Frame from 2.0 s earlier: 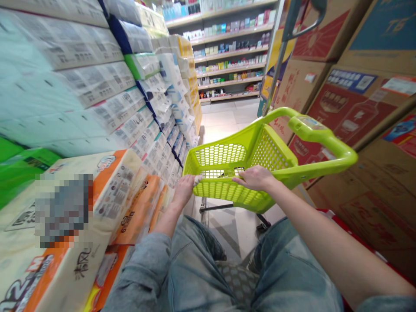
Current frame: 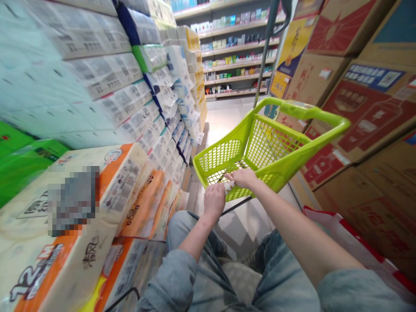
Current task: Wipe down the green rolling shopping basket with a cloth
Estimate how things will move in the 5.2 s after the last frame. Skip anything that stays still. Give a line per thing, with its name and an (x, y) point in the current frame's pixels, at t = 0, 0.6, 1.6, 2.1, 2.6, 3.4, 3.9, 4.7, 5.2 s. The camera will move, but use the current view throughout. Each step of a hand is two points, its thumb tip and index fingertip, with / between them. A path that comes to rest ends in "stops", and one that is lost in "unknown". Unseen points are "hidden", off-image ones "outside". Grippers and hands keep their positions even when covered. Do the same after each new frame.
patterned cleaning cloth: (227, 185) (219, 197) (205, 198) (218, 204) (220, 205) (222, 208) (220, 202) (221, 204) (220, 207)
left hand: (222, 190)/(223, 189) (213, 198)/(219, 190) (206, 201)/(204, 194) (222, 203)/(222, 203) (227, 210)/(227, 203) (226, 211)/(226, 204) (224, 206)/(225, 202) (223, 208)/(225, 203) (222, 210)/(224, 205)
right hand: (226, 174)/(235, 180) (230, 176)/(240, 181) (238, 177)/(247, 182) (239, 177)/(248, 181) (238, 176)/(247, 182) (237, 176)/(246, 181) (234, 176)/(243, 181) (217, 191)/(231, 189) (213, 191)/(227, 188)

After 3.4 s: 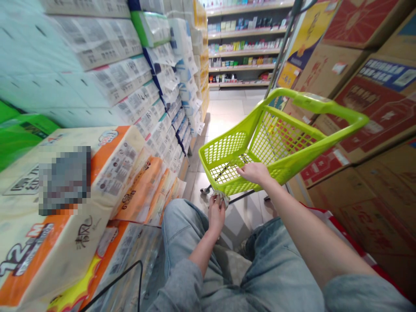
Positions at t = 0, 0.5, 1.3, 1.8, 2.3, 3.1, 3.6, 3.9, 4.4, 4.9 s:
green shopping cart: (265, 146) (263, 146) (260, 144) stops
left hand: (222, 201)/(223, 194) (221, 197)/(223, 193) (220, 199)/(222, 193) (218, 200)/(221, 196) (217, 203)/(222, 198) (215, 191)/(217, 196) (216, 198)/(218, 194) (216, 196)/(220, 194) (220, 198)/(224, 194) (220, 198)/(223, 195)
right hand: (237, 168)/(245, 174) (234, 167)/(242, 174) (216, 181)/(229, 180) (211, 181)/(225, 180) (207, 181)/(222, 180) (209, 179)/(224, 178) (208, 178)/(224, 179) (212, 179)/(227, 178) (216, 179)/(231, 179) (212, 179)/(227, 178)

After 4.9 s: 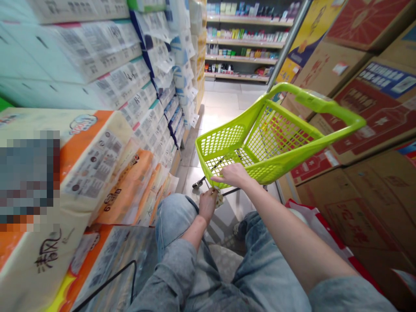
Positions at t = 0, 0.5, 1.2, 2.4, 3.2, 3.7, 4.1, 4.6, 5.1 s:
green shopping cart: (262, 142) (260, 142) (258, 144) (266, 146) (268, 146) (268, 146) (269, 146) stops
patterned cleaning cloth: (217, 197) (209, 197) (216, 198) (219, 204) (214, 202) (206, 195) (214, 193) (217, 177) (200, 163)
left hand: (216, 197)/(218, 193) (203, 192)/(204, 190) (209, 189)/(207, 193) (214, 197)/(218, 197) (212, 200)/(217, 193) (199, 187)/(200, 188) (208, 182)/(210, 184) (217, 183)/(219, 180) (199, 161)/(201, 157)
right hand: (211, 178)/(225, 177) (208, 179)/(223, 178) (204, 179)/(219, 178) (205, 178)/(220, 177) (208, 178)/(223, 178) (208, 177)/(223, 178) (210, 173)/(223, 177) (216, 164)/(222, 176) (222, 164)/(224, 177)

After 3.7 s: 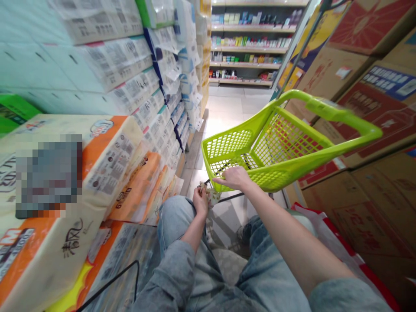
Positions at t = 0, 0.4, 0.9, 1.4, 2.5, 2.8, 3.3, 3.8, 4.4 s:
patterned cleaning cloth: (211, 196) (218, 194) (222, 177) (205, 164) (219, 168) (220, 167) (216, 163) (211, 158) (223, 169)
left hand: (204, 188)/(204, 189) (212, 183)/(214, 185) (221, 183)/(224, 180) (205, 162)/(206, 159) (235, 186)/(236, 185) (238, 185)/(238, 183) unknown
right hand: (212, 178)/(227, 179) (214, 174)/(227, 179) (220, 165)/(226, 177) (226, 165)/(228, 178) (239, 161)/(241, 172) (241, 164)/(243, 174) (239, 165)/(244, 177) (236, 165)/(242, 176) (237, 167)/(243, 177)

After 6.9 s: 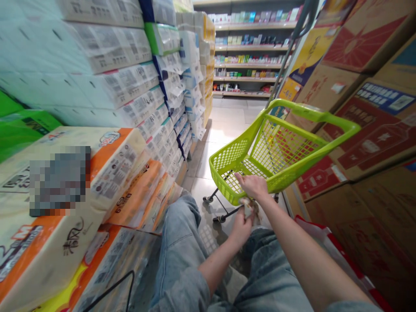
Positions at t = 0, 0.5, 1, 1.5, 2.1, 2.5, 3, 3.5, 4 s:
patterned cleaning cloth: (248, 205) (211, 183) (212, 185) (218, 188) (226, 201) (219, 189) (222, 189) (222, 197) (227, 192)
left hand: (252, 212)/(253, 208) (220, 186)/(219, 183) (219, 187)/(219, 183) (224, 192)/(225, 188) (229, 204)/(229, 204) (224, 192)/(225, 188) (227, 193)/(228, 189) (227, 200)/(227, 197) (231, 197)/(232, 189)
right hand: (235, 174)/(243, 184) (231, 174)/(238, 184) (234, 174)/(241, 185) (233, 174)/(242, 185) (238, 178)/(247, 188) (239, 178)/(247, 187) (234, 179)/(241, 189) (238, 185)/(242, 195) (238, 187)/(243, 194)

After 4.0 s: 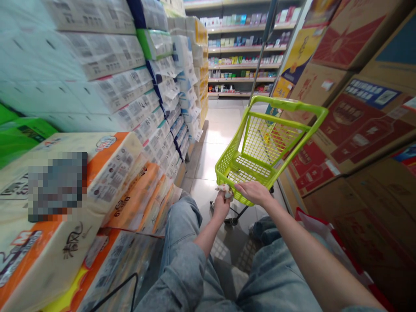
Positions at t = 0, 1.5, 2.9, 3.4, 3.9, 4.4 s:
patterned cleaning cloth: (225, 191) (222, 193) (228, 196) (230, 198) (232, 200) (228, 195)
left hand: (228, 196)/(229, 188) (221, 198)/(225, 193) (228, 203)/(233, 201) unknown
right hand: (235, 185)/(240, 192) (233, 189)/(241, 194) (232, 186)/(238, 192) (238, 180)/(241, 190) (241, 181)/(252, 188) (237, 180)/(248, 188)

